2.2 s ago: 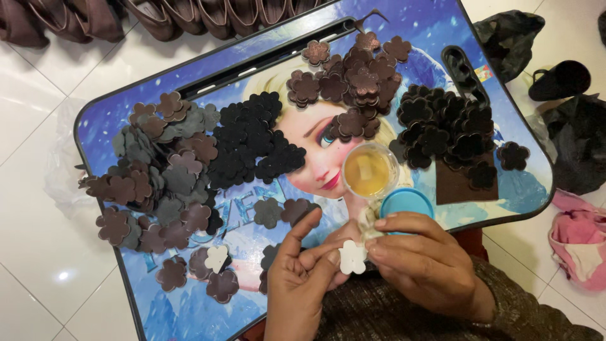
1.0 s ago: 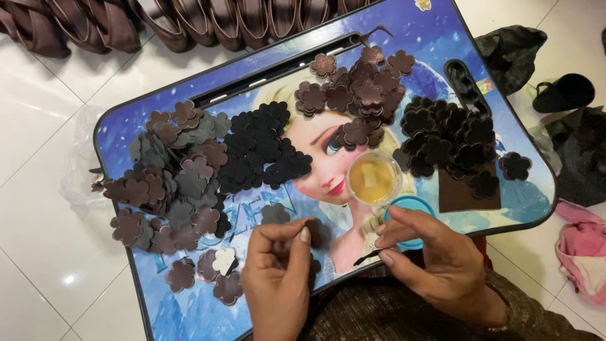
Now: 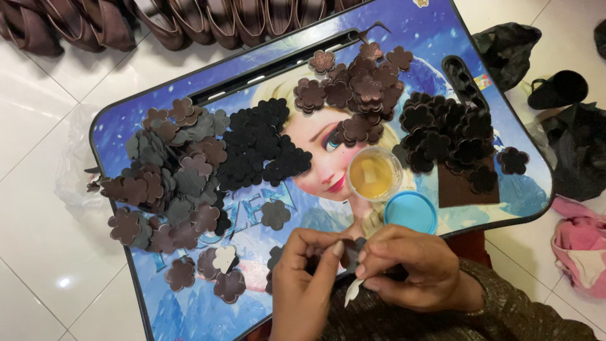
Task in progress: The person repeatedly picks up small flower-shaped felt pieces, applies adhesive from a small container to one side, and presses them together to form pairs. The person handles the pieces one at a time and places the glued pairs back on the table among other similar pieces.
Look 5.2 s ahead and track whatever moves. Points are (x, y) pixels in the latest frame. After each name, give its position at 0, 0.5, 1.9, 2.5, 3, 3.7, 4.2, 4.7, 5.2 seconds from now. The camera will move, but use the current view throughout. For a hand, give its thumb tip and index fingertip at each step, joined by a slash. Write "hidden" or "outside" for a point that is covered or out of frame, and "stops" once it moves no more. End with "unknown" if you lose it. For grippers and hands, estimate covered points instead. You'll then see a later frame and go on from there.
black felt flower with white back: (353, 291) (337, 255) (341, 225) (339, 226) (339, 226) (345, 226) (347, 226) (347, 226) (342, 236)
brown felt flower with grey back: (350, 254) (305, 235) (333, 219) (335, 220) (337, 221) (344, 223) (345, 223) (346, 222) (341, 232)
brown felt flower with grey back: (358, 247) (328, 248) stops
left hand: (331, 245)/(329, 243) (295, 238)/(283, 215) (307, 228)/(305, 196) (311, 229)/(307, 196) (333, 232)/(304, 196) (340, 237)/(291, 199) (340, 237)/(282, 201) (342, 239)/(282, 200) (339, 237)/(289, 198)
right hand: (371, 283)/(375, 241) (357, 252)/(359, 189) (358, 219)/(373, 152) (355, 220)/(372, 153) (355, 224)/(369, 159) (357, 229)/(365, 167) (360, 227)/(368, 165) (360, 228)/(368, 165) (361, 249)/(368, 172)

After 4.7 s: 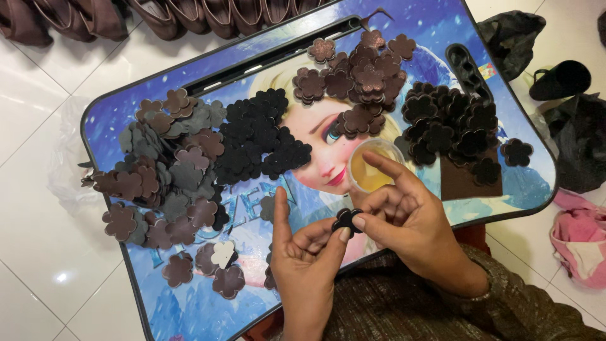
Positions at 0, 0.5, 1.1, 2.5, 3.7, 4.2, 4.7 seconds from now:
black felt flower with white back: (347, 221) (342, 231) (356, 236) hidden hidden hidden hidden
brown felt flower with grey back: (347, 216) (341, 226) (356, 234) hidden hidden hidden hidden
brown felt flower with grey back: (274, 253) (274, 253) (274, 253) (284, 240) (324, 240) (287, 230) hidden
left hand: (343, 233)/(281, 194) (339, 231)/(288, 192) (345, 237)/(305, 194) (291, 256)/(278, 238) (311, 240)/(280, 205) (288, 240)/(276, 209) (293, 174)/(280, 155)
right hand: (361, 222)/(368, 158) (362, 244)/(369, 166) (362, 249)/(363, 179) (354, 214)/(366, 169) (377, 263)/(386, 225) (391, 245)/(389, 222) (392, 229)/(391, 208)

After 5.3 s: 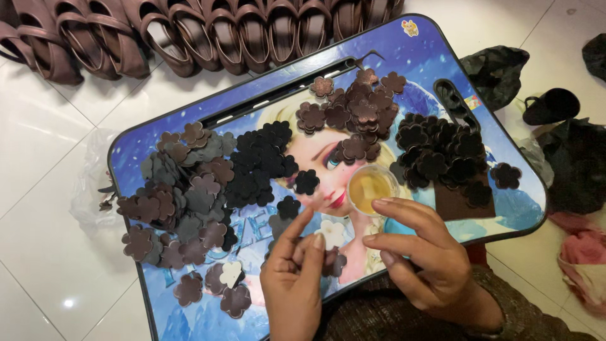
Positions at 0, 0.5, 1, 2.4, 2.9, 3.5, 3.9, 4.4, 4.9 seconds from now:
brown felt flower with grey back: hidden hidden hidden (282, 259) (306, 258) (349, 271) (353, 270) (351, 264) (348, 262)
black felt flower with white back: (330, 234) (347, 243) (342, 244) (364, 238) (356, 258) (359, 270) (358, 269) (353, 265) (350, 265)
left hand: (319, 240)/(310, 213) (337, 254)/(316, 217) (331, 252)/(304, 214) (286, 257)/(273, 241) (309, 261)/(303, 247) (321, 254)/(326, 224) (325, 256)/(327, 225) (352, 271)/(319, 222) (345, 266)/(313, 222)
right hand: (387, 251)/(373, 237) (370, 258)/(352, 246) (366, 250)/(348, 239) (381, 239)/(390, 205) (377, 256)/(377, 206) (373, 262)/(361, 197) (370, 261)/(362, 199) (367, 264)/(361, 204) (368, 273)/(364, 209)

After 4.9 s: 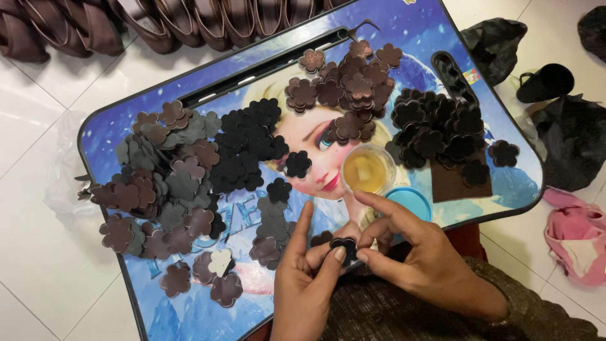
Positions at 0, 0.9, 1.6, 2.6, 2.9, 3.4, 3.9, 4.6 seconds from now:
brown felt flower with grey back: (343, 247) (352, 235) (352, 241) (355, 248) (420, 183) hidden hidden hidden
black felt flower with white back: (345, 250) (352, 240) (352, 244) (355, 250) (420, 183) hidden hidden hidden
black felt flower with white back: (278, 189) (278, 189) (278, 189) (278, 189) (278, 189) (278, 189) (282, 196) (306, 217)
left hand: (339, 251)/(306, 207) (350, 255)/(297, 207) (343, 250)/(294, 207) (346, 256)/(297, 211) (263, 243)/(240, 218) (272, 230)/(259, 215) (293, 203)/(272, 185) (295, 222)/(265, 190)
right hand: (364, 257)/(359, 193) (366, 248)/(367, 183) (365, 247)/(367, 179) (365, 263)/(365, 190) (431, 190)/(468, 117) (389, 206)/(393, 173) (351, 224)/(362, 175) (364, 232)/(382, 199)

